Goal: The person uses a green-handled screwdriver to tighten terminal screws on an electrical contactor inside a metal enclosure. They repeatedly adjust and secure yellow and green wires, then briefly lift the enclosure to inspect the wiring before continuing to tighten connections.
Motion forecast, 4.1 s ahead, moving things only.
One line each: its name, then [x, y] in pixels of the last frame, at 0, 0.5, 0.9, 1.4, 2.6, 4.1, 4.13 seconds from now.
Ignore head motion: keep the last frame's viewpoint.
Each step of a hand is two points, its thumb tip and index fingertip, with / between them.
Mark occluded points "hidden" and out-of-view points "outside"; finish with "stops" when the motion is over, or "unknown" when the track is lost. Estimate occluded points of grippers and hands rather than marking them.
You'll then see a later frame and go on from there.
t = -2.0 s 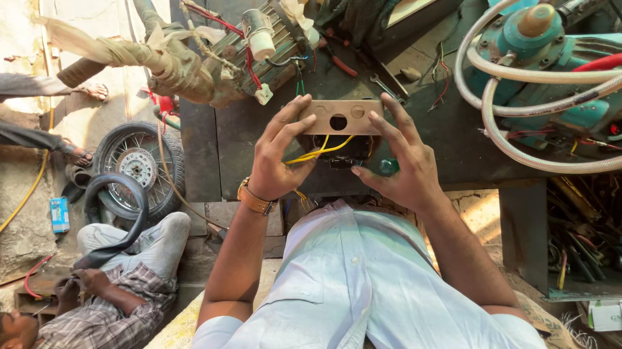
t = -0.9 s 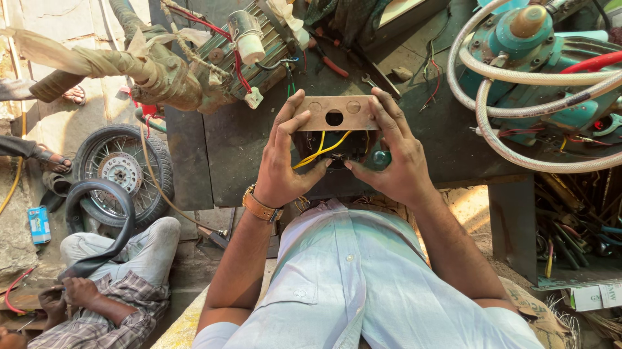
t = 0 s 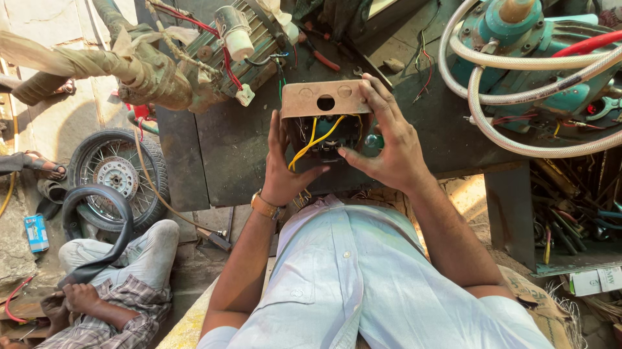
brown metal enclosure with contactor and yellow wires: [326, 126] [325, 121] [324, 119] [324, 123] [330, 114] [317, 110] [317, 109]
small green tester screwdriver: [374, 142] [373, 136] [374, 134] [375, 137] [357, 136] [364, 137] [364, 136]
left hand: [328, 168]/[272, 111] [326, 160]/[281, 107] [327, 159]/[282, 107] [330, 154]/[274, 99] [306, 145]/[261, 94] [277, 145]/[270, 101] [277, 146]/[270, 101]
right hand: [341, 151]/[364, 80] [341, 146]/[363, 76] [341, 145]/[361, 75] [342, 144]/[361, 78] [327, 149]/[350, 75] [352, 146]/[353, 92] [353, 146]/[353, 92]

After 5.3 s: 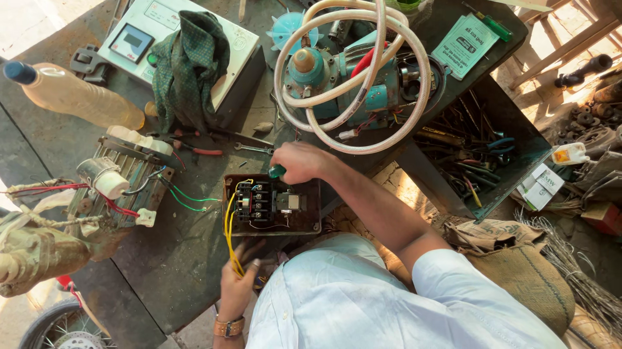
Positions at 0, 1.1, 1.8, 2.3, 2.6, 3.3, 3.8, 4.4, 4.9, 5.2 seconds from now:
small green tester screwdriver: [277, 172] [274, 157] [259, 162] stops
left hand: [257, 256]/[249, 235] [240, 230]/[237, 224] stops
right hand: [280, 176]/[272, 171] [295, 157]/[292, 150] [263, 211]/[255, 196] [263, 206]/[257, 196] [265, 204]/[259, 195] [274, 210]/[259, 212] [271, 207]/[257, 211] [271, 189]/[255, 194] [272, 205]/[259, 210] [271, 193]/[259, 199]

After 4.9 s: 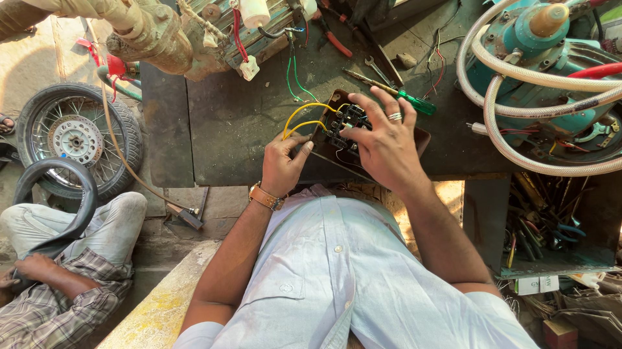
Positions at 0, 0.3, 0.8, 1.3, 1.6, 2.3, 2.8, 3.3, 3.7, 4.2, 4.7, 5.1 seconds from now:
brown metal enclosure with contactor and yellow wires: [354, 139] [355, 139] [354, 139] [354, 139] [353, 138] [354, 138] [355, 139] [353, 138] [354, 139] [353, 139] [358, 140] [369, 142]
left hand: [311, 145]/[310, 137] [311, 145]/[310, 136] [311, 145]/[310, 137] [311, 144]/[310, 135] [311, 143]/[310, 135] [306, 155]/[303, 146] [301, 162]/[289, 151] [296, 157]/[285, 141] [294, 159]/[284, 142] [292, 157]/[284, 163] [294, 157]/[285, 166] [290, 154]/[284, 160]
right hand: [358, 140]/[344, 136] [365, 129]/[350, 126] [358, 136]/[346, 132] [364, 130]/[348, 124] [359, 136]/[346, 131] [362, 134]/[348, 125] [365, 132]/[349, 123] [356, 142]/[342, 136] [362, 132]/[348, 123] [357, 143]/[342, 135] [368, 132]/[354, 119] [413, 99]/[407, 84]

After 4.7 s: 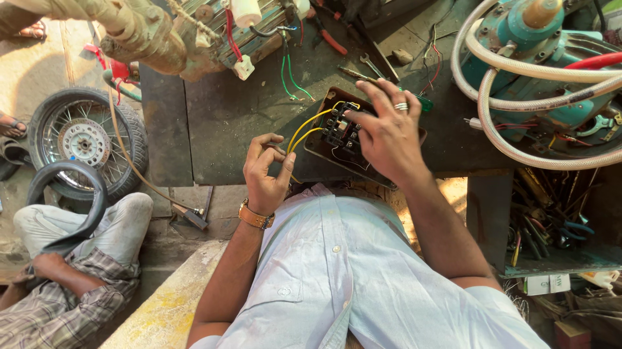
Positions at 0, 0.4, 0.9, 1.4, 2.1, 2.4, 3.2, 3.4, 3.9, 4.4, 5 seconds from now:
small green tester screwdriver: [393, 90] [393, 90] [413, 89] [469, 137] [445, 219] hidden hidden hidden [621, 216] [495, 241] [302, 171]
large green-handled screwdriver: hidden hidden hidden hidden hidden hidden outside outside [586, 226] [493, 245] [502, 187]
left hand: [292, 155]/[283, 165] [287, 152]/[281, 158] [283, 140]/[276, 146] [338, 144]/[328, 150] [405, 209]/[421, 193] [412, 219]/[426, 209] [351, 226]/[341, 224] [332, 245]/[323, 243] [404, 228]/[400, 212] [464, 240]/[471, 214] [291, 183]/[272, 179]
right hand: [365, 129]/[351, 117] [411, 96]/[404, 80] [407, 100]/[420, 82] [431, 144]/[443, 134] [420, 218]/[443, 203] [542, 215]/[552, 200] outside outside [555, 218]/[564, 201] [469, 256]/[467, 227] [538, 207]/[509, 172]

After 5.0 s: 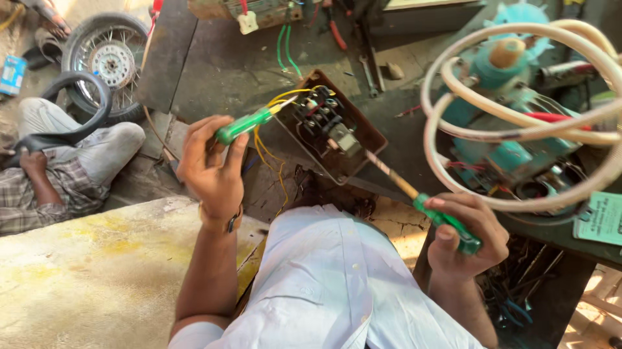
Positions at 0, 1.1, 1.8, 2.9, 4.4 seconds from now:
small green tester screwdriver: [253, 120] [286, 115] [290, 118] stops
large green-handled screwdriver: [424, 204] [394, 117] [403, 121] [396, 101] [398, 109]
left hand: [245, 135]/[227, 122] [278, 132]/[282, 114] [272, 140]/[279, 128] stops
right hand: [442, 227]/[439, 196] [397, 135]/[417, 127] [430, 111]/[474, 103] [419, 67]/[437, 50] [418, 80]/[435, 60]

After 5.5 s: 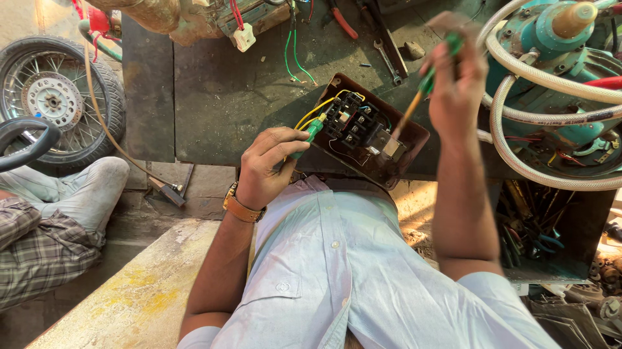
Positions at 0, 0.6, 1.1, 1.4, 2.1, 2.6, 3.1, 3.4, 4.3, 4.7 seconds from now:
large green-handled screwdriver: [424, 89] [384, 131] [424, 110] [445, 89] [425, 75] [420, 61] [391, 139] [393, 137] [424, 71] [416, 64]
left hand: [296, 155]/[304, 145] [289, 161]/[293, 152] [295, 160]/[304, 149] [297, 157]/[307, 144] [302, 169]/[313, 158] stops
right hand: [431, 46]/[425, 27] [367, 122]/[349, 105] [430, 80]/[443, 38] [485, 54]/[513, 26] [459, 31]/[485, 6] [446, 5]/outside [367, 121]/[348, 105] [373, 109]/[358, 88] [457, 27]/[479, 1] [444, 14]/outside

